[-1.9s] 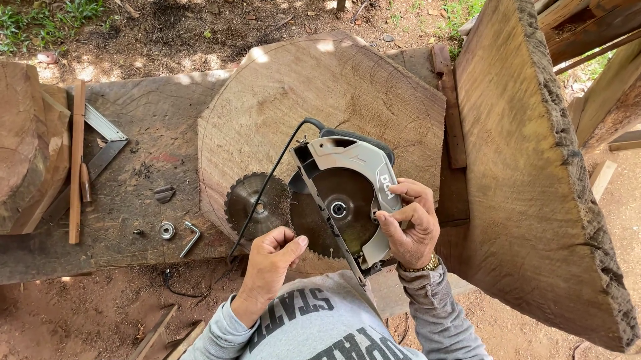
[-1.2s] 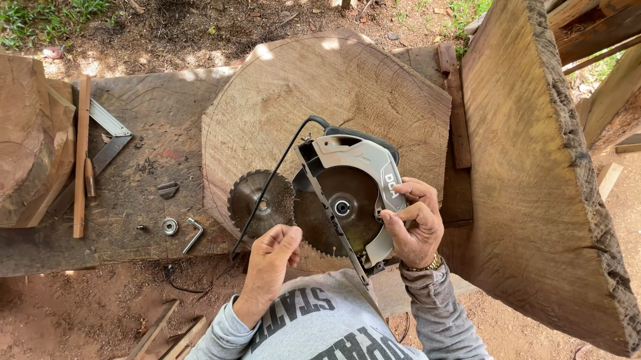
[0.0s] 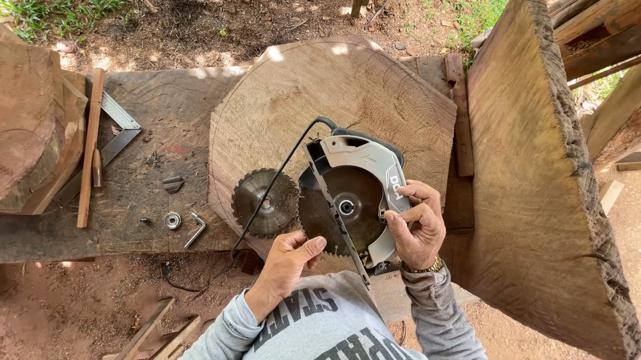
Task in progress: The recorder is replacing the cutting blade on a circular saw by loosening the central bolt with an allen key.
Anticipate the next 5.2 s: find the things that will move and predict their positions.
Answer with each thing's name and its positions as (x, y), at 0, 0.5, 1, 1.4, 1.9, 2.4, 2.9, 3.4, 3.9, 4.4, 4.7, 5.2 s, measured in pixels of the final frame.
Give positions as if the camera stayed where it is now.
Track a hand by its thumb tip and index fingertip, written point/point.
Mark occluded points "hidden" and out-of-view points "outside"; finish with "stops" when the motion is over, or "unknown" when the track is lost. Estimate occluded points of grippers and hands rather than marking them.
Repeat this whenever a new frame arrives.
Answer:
left hand: (320, 241)/(315, 255) (317, 238)/(316, 252) (319, 237)/(320, 255) (320, 236)/(321, 255) (319, 234)/(323, 251) (323, 242)/(326, 252) (315, 227)/(320, 213) (320, 235)/(327, 229) (322, 243)/(329, 235) (320, 237)/(329, 226) (321, 239)/(327, 228) (321, 234)/(326, 221)
right hand: (385, 213)/(397, 220) (391, 231)/(394, 217) (394, 219)/(395, 223) stops

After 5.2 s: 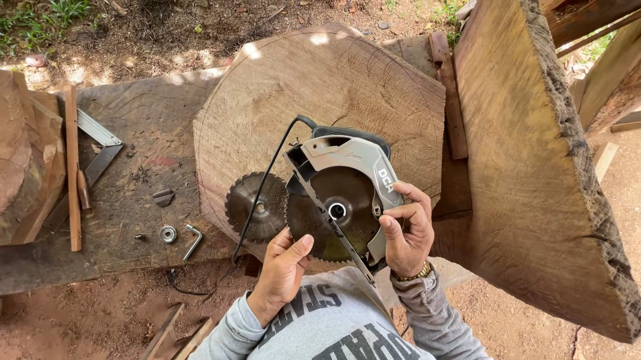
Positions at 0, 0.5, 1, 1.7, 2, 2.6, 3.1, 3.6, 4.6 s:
grey DCA circular saw: (347, 193) (347, 192) (347, 196) (355, 193) (351, 197) (369, 187) (390, 179) (374, 196) (390, 183)
fine-toothed saw blade: (335, 212) (333, 212) (334, 217) (245, 256) (154, 275) (133, 275) (112, 278) stops
small silver bushing ring: (337, 211) (337, 208) (338, 212) (258, 244) (166, 262) (148, 260) (140, 272) (134, 268) hidden
left hand: (309, 237)/(313, 223) (300, 231)/(304, 214) (303, 236)/(307, 216) (227, 267)/(230, 245) (159, 292)/(158, 285) (146, 289)/(153, 280) (139, 281)/(130, 271) (131, 270)/(132, 269) (201, 301)/(199, 303)
right hand: (381, 216)/(387, 214) (371, 222)/(385, 221) (370, 220)/(388, 220) (375, 206)/(393, 208) (377, 213)/(395, 212) (403, 208)/(416, 210) (426, 200)/(434, 199) (404, 210)/(418, 214) (425, 206)/(433, 206)

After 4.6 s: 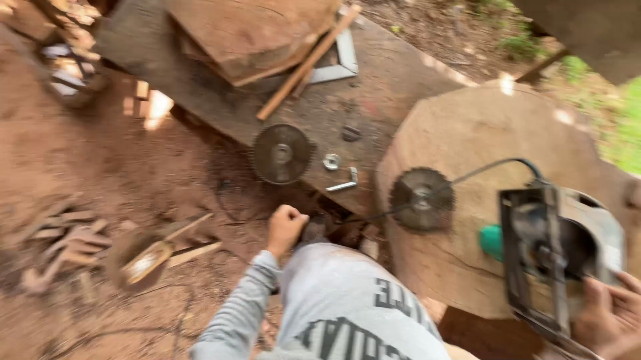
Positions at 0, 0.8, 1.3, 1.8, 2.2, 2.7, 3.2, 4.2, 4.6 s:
grey DCA circular saw: (559, 250) (550, 232) (574, 229) (562, 245) (561, 236) (563, 234) (570, 228) (585, 228) (606, 232)
dark inner arbor flange: hidden (540, 237) (560, 233) (548, 255) (551, 245) (549, 242) (557, 235) (571, 236) hidden
left hand: (301, 217)/(294, 217) (285, 197)/(279, 201) (383, 212)/(376, 209) (344, 202)/(337, 203) (417, 175)/(418, 153) (415, 177)/(430, 155) (415, 179)/(435, 144) (595, 249)/(613, 226) (549, 236)/(565, 226)
right hand: (587, 288)/(592, 292) (582, 263)/(580, 272) (557, 277)/(604, 264) (574, 294)/(596, 291) (580, 285)/(596, 278) (577, 283)/(591, 273) (581, 280)/(592, 268) (586, 282)/(599, 271) (585, 279)/(611, 272)

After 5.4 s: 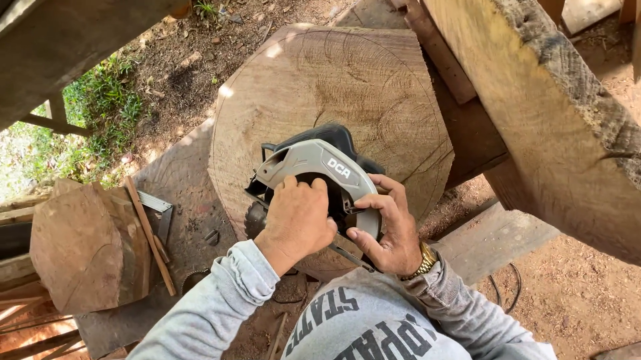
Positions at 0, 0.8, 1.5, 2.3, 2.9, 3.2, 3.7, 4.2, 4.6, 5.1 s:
grey DCA circular saw: (320, 186) (328, 193) (322, 194) (318, 194) (318, 194) (317, 193) (317, 194) (316, 194) (324, 192) (343, 197)
dark inner arbor flange: hidden (323, 214) (321, 215) (320, 215) (320, 215) (319, 216) (321, 217) (321, 215) (320, 213) (346, 214)
left hand: (329, 222)/(313, 200) (302, 200)/(308, 195) (337, 215)/(324, 193) (320, 226)/(308, 201) (309, 217)/(300, 213) (312, 215)/(304, 212) (313, 210)/(315, 205) (317, 211)/(313, 208) (271, 205)/(259, 192) (242, 344)/(248, 350)
right hand: (352, 231)/(361, 201) (360, 233)/(367, 205) (356, 234)/(363, 205) (355, 236)/(360, 205) (355, 234)/(361, 203) (354, 235)/(360, 204) (355, 235)/(360, 206) (354, 235)/(361, 205) (358, 230)/(366, 202) (379, 211)/(392, 209)

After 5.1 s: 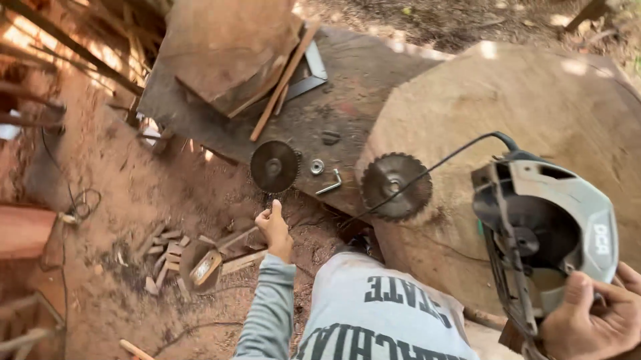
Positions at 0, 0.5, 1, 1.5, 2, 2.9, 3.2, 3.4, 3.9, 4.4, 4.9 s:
grey DCA circular saw: (546, 230) (548, 227) (554, 228) (561, 232) (562, 226) stops
fine-toothed saw blade: (273, 167) (281, 169) (275, 181) (449, 236) (488, 247) (538, 242) (536, 239) (540, 239) (541, 238) (531, 231) (543, 228)
dark inner arbor flange: (524, 242) (528, 241) (533, 240) (540, 241) (544, 239) hidden hidden hidden hidden hidden hidden
left hand: (276, 201)/(273, 208) (261, 183)/(273, 190) (261, 197)/(272, 203) (375, 228)/(386, 223) (405, 230)/(414, 235) (446, 224)/(452, 229) (447, 222)/(447, 230) (450, 224)/(452, 232) (462, 231)/(467, 230) (480, 248)/(482, 225) (492, 255)/(488, 234)
right hand: (576, 281)/(583, 291) (587, 261)/(600, 276) (584, 270)/(600, 282) (569, 286)/(580, 294) (560, 284)/(578, 292) (562, 286)/(581, 301) (568, 287)/(579, 301) (576, 289)/(583, 305) (591, 292)/(584, 298) (585, 288)/(574, 291) (568, 283)/(558, 267)

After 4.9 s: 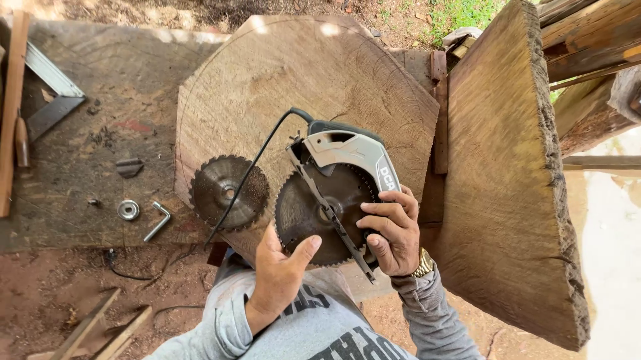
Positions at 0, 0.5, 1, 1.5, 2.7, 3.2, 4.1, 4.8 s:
fine-toothed saw blade: (327, 211) (336, 207) (335, 207) (336, 207) (341, 199) (344, 200) (348, 211) (338, 207)
round silver flange washer: (128, 210) (128, 210) (128, 210) (128, 210) (128, 210) (128, 210) (141, 220) (317, 207)
left hand: (315, 238)/(308, 219) (324, 240)/(314, 219) (316, 236)/(313, 223) (281, 217)/(264, 204) (295, 225)/(292, 221) (310, 239)/(295, 224) (156, 221)/(139, 214) (296, 204)/(299, 191)
right hand: (368, 237)/(362, 223) (360, 234)/(362, 230) (362, 233)/(362, 228) (364, 237)/(367, 217) (347, 249)/(366, 222) (350, 248)/(367, 223) (355, 258)/(372, 234) (343, 253)/(367, 240)

